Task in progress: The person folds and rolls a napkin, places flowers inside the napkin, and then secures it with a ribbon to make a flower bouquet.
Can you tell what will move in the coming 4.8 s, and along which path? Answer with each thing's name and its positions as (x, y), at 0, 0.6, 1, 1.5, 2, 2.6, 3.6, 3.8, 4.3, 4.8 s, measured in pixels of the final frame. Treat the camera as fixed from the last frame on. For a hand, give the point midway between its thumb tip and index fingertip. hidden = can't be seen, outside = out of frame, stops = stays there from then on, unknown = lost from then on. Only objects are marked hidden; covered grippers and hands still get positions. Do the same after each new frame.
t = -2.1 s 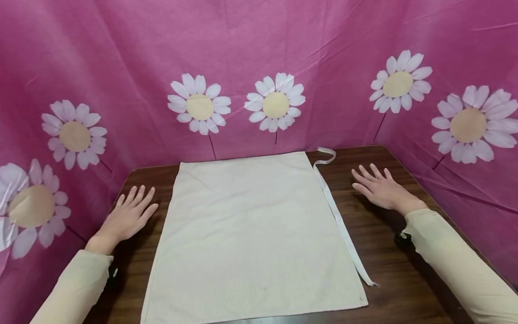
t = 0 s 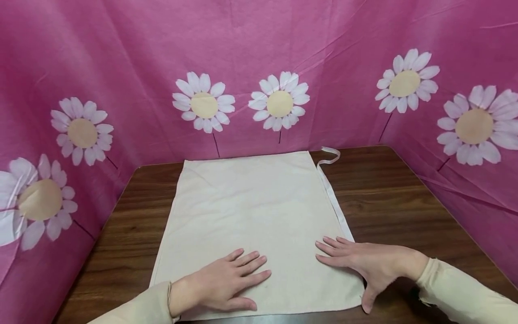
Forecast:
cream cloth napkin: (253, 229) (251, 228) (250, 228) (248, 227) (245, 225) (244, 225) (242, 223) (241, 221) (240, 217) (240, 216)
right hand: (347, 290) (337, 269) (339, 261) (332, 239) (325, 228) (321, 223) (317, 210) (315, 209) (306, 204) (300, 201)

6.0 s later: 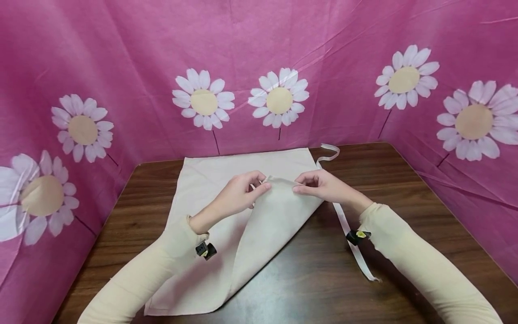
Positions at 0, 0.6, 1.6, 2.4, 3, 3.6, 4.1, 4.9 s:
cream cloth napkin: (238, 221) (235, 219) (228, 214) (223, 210) (217, 209) stops
left hand: (275, 187) (252, 178) (223, 168) (204, 168) (195, 166) (194, 170) (194, 164) (187, 163)
right hand: (301, 191) (308, 186) (310, 169) (304, 162) (298, 156) (297, 156) (300, 151) (293, 151)

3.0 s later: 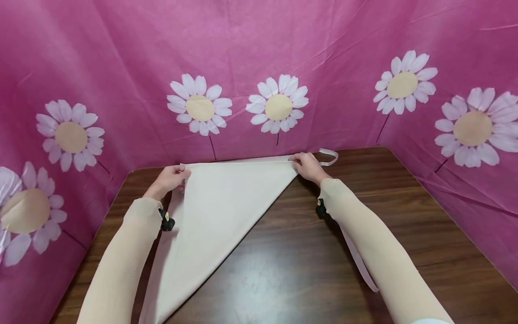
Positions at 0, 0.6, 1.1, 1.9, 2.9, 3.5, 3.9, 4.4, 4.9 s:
right hand: (297, 161) (296, 161) (299, 156) (292, 156) (291, 160) (294, 155) (297, 154) (303, 152) (308, 151)

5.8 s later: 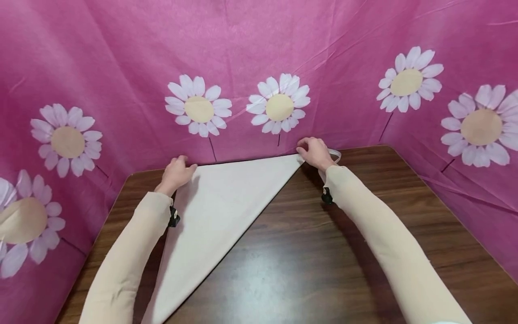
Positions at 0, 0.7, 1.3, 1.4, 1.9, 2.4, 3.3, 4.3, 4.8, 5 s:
left hand: (194, 163) (238, 221) (234, 235) (234, 235) unknown
right hand: (304, 146) (265, 199) (247, 207) (246, 208) unknown

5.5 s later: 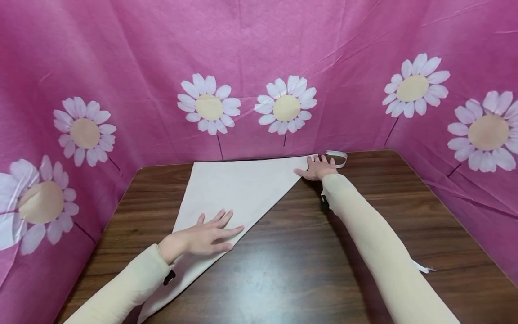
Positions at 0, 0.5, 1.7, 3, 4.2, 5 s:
left hand: (241, 241) (230, 246) (215, 247) (178, 282) (175, 285) (166, 240)
right hand: (308, 164) (301, 165) (263, 202) unknown

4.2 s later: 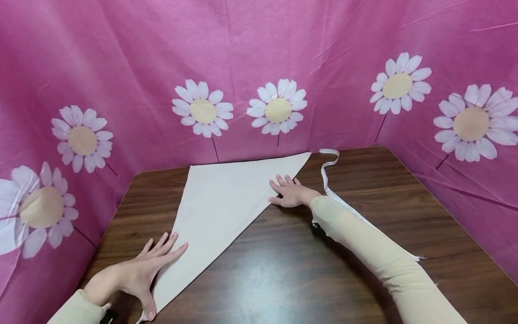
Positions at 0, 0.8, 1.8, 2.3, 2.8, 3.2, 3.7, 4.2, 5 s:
left hand: (174, 284) (164, 240) (171, 243) (172, 243) (172, 244) (172, 242) (169, 247) (161, 269) (155, 267)
right hand: (274, 191) (245, 211) (177, 309) (173, 310) (170, 311) (170, 309) (171, 303) (167, 289) (178, 263)

